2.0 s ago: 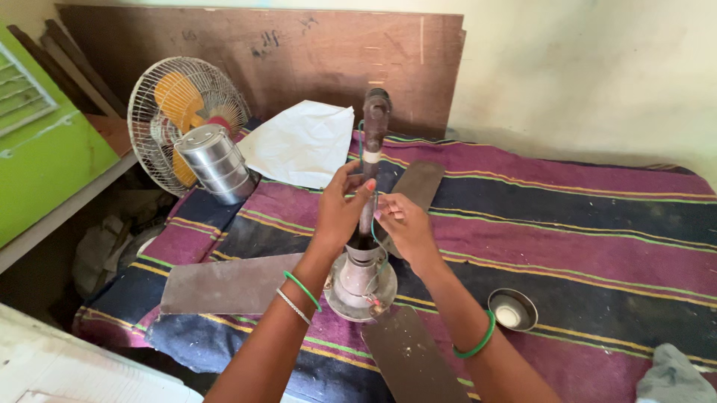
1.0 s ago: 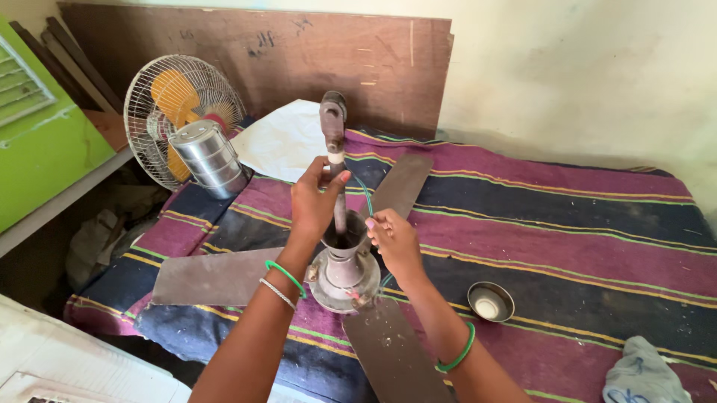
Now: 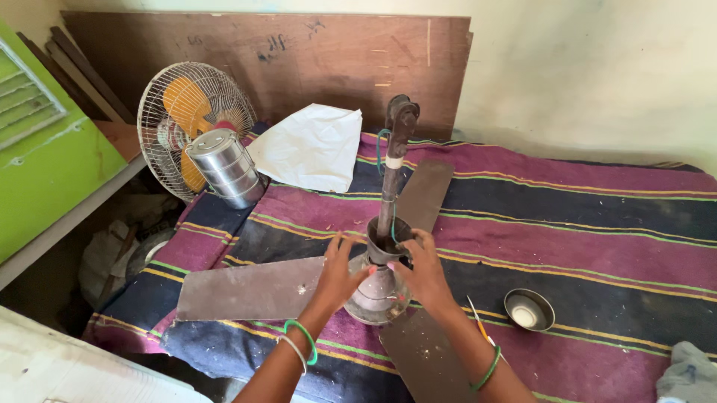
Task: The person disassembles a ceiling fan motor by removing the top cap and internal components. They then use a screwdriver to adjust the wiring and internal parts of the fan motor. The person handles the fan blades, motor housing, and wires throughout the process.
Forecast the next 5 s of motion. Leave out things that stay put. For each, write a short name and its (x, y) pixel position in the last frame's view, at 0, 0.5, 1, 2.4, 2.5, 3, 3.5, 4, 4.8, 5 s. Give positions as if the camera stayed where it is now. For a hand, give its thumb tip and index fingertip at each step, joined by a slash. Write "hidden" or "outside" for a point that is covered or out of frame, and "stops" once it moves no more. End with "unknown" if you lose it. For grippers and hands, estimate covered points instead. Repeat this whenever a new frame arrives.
grey cone-shaped canopy cup: (388, 238) (380, 236) (388, 232) (407, 173) (407, 151) (393, 142) (395, 173) (396, 219) (387, 246) (387, 246)
green electrical wire: (394, 218) (394, 218) (394, 218) (394, 218) (394, 218) (394, 218) (394, 218) (394, 218) (378, 144) (370, 143)
left hand: (373, 271)/(358, 239) (390, 267)/(350, 213) (403, 257)/(363, 211) (407, 197)/(381, 154) (406, 180)/(377, 138) (391, 157)/(377, 126) (398, 187)/(381, 149) (406, 233)/(379, 189) (389, 159)/(391, 148) (397, 158)/(397, 142)
right hand: (392, 264)/(401, 244) (393, 257)/(397, 244) (474, 324)/(472, 316) (473, 154)/(414, 155) (480, 136)/(418, 142) (503, 125)/(411, 134) (424, 124)/(430, 93) (391, 123)/(391, 107) (417, 141)/(414, 164) (412, 141)/(409, 158)

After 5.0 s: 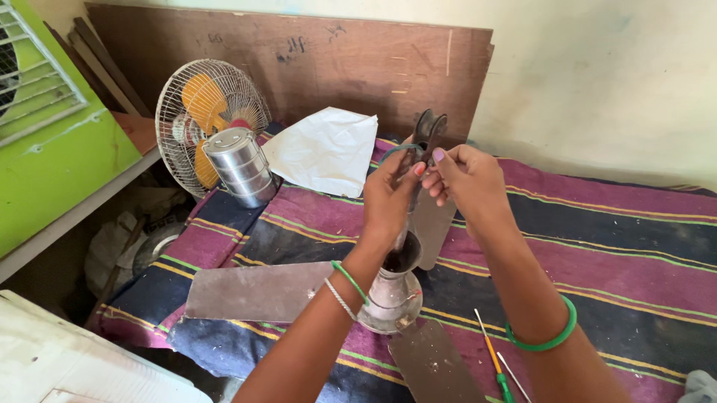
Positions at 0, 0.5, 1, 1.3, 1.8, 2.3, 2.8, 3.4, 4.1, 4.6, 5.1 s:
green electrical wire: (397, 150) (403, 152) (409, 154) stops
right hand: (438, 151)/(433, 167) (441, 156)/(442, 154) (443, 157)/(447, 154) (439, 159)/(442, 157) (445, 153)/(443, 159) (441, 154)/(440, 157) (445, 150)/(440, 161) (444, 153)/(439, 161) (446, 156)/(441, 161) (447, 155)/(440, 162) (452, 157)/(443, 171)

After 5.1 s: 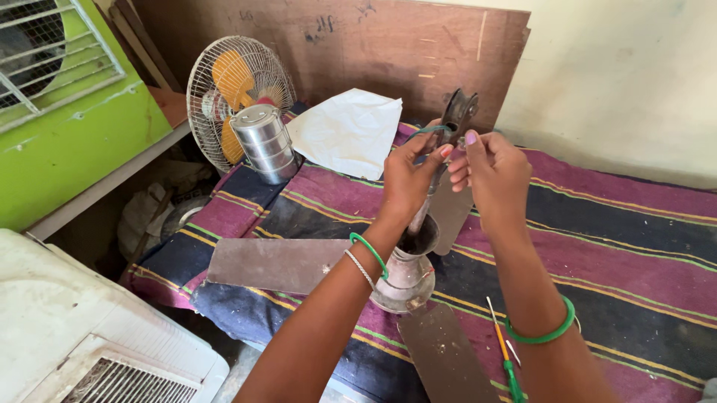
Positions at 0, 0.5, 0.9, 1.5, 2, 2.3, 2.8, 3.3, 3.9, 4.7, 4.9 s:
ceiling fan motor with downrod: (403, 279) (403, 280) (402, 279) (403, 277) (402, 278) (401, 277) (401, 277) (404, 276) (409, 273) (409, 265) (416, 260)
small metal nut: (462, 142) (461, 143) (461, 144) (461, 138) (459, 136) (458, 134) (460, 135) (459, 147) (465, 150) (468, 250) (469, 262)
left hand: (448, 149)/(441, 125) (450, 146)/(441, 119) (451, 146)/(444, 123) (451, 146)/(441, 122) (448, 148)/(441, 127) (450, 149)/(443, 125) (452, 151)/(446, 135) (457, 151)/(450, 125) (421, 153)/(428, 157) (444, 147)/(442, 123) (463, 155)/(448, 120)
right hand: (470, 136)/(460, 150) (475, 131)/(468, 138) (461, 143)/(468, 135) (457, 141)/(466, 134) (466, 133)/(460, 140) (461, 144)/(465, 136) (466, 143)/(469, 139) (466, 160)/(467, 151) (477, 155)/(472, 150) (473, 246)/(473, 239) (471, 265)/(469, 257)

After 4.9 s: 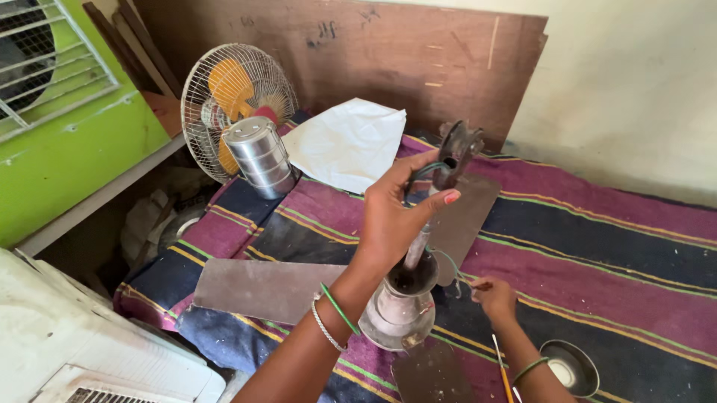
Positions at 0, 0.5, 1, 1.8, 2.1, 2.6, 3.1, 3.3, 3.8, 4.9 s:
ceiling fan motor with downrod: (399, 315) (408, 313) (402, 321) (374, 329) (368, 329) stops
shackle bracket with rubber pulley: (458, 144) (455, 144) (454, 145) (459, 136) (454, 135) (453, 139) (452, 140) (453, 141) (445, 140) (444, 140)
green electrical wire: (423, 174) (427, 178) (426, 184) (377, 219) (369, 215) (306, 296) stops
small metal nut: (469, 297) (472, 312) stops
left hand: (454, 195)/(438, 154) (454, 188)/(442, 159) (452, 188)/(441, 158) (418, 150)/(433, 149) (429, 160)/(430, 156) (424, 150)/(418, 158) (424, 146)/(427, 152) (425, 168)/(430, 156) (423, 147)/(414, 167) (417, 150)/(411, 156)
right hand: (475, 292)/(473, 284) (476, 314)/(472, 308) (480, 231)/(475, 224) (449, 154)/(452, 147) (445, 155)/(450, 150) (443, 160)/(446, 152) (438, 161)/(444, 150) (439, 162)/(445, 151) (437, 163)/(443, 153) (432, 163)/(441, 152)

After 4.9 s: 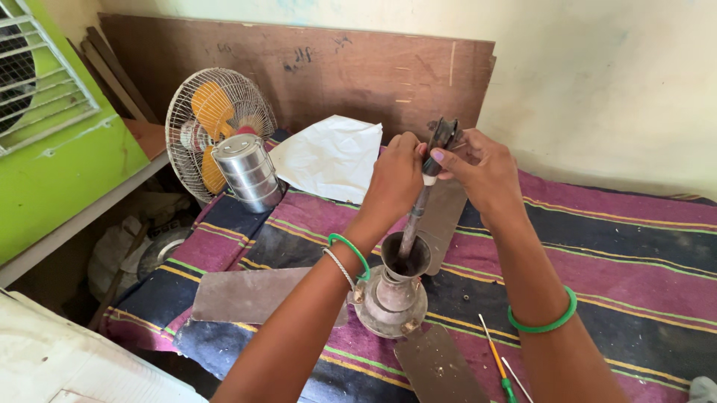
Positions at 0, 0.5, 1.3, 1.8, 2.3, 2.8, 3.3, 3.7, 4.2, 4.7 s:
shackle bracket with rubber pulley: (444, 134) (443, 136) (437, 137) (443, 136) (443, 136) (438, 134) (440, 128) (437, 130) (462, 116) (497, 176)
left hand: (420, 145)/(415, 151) (424, 139)/(412, 168) (416, 134)/(412, 164) (422, 144)/(416, 152) (416, 141)/(414, 156) (412, 131)/(410, 150) (413, 130)/(408, 154) (408, 126)/(393, 152) (417, 128)/(412, 151) (478, 204)/(472, 209)
right hand: (436, 152)/(441, 145) (436, 153)/(441, 143) (434, 155)/(438, 143) (437, 152)/(441, 140) (436, 155)/(442, 149) (433, 152)/(440, 143) (434, 143)/(441, 137) (433, 145)/(439, 137) (452, 130)/(458, 121) (500, 187)/(499, 174)

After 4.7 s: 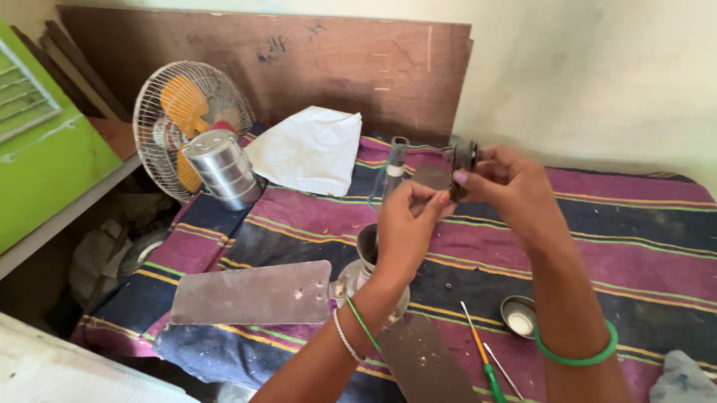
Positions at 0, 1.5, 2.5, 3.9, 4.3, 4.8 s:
grey cone-shaped canopy cup: (369, 244) (369, 244) (369, 244) (371, 241) (367, 237) (383, 187)
shackle bracket with rubber pulley: (462, 163) (460, 295) (455, 286) stops
green electrical wire: (375, 188) (375, 188) (375, 188) (364, 188) (348, 186) (326, 167)
left hand: (445, 193)/(439, 198) (452, 307)/(450, 300) (436, 271)/(444, 257) (360, 227)/(359, 228) (340, 215)/(346, 218) (316, 181)/(311, 180)
right hand: (464, 175)/(464, 162) (458, 296)/(460, 306) (439, 226)/(435, 224) (368, 268)/(385, 217) (359, 256)/(380, 222) (371, 209)/(414, 165)

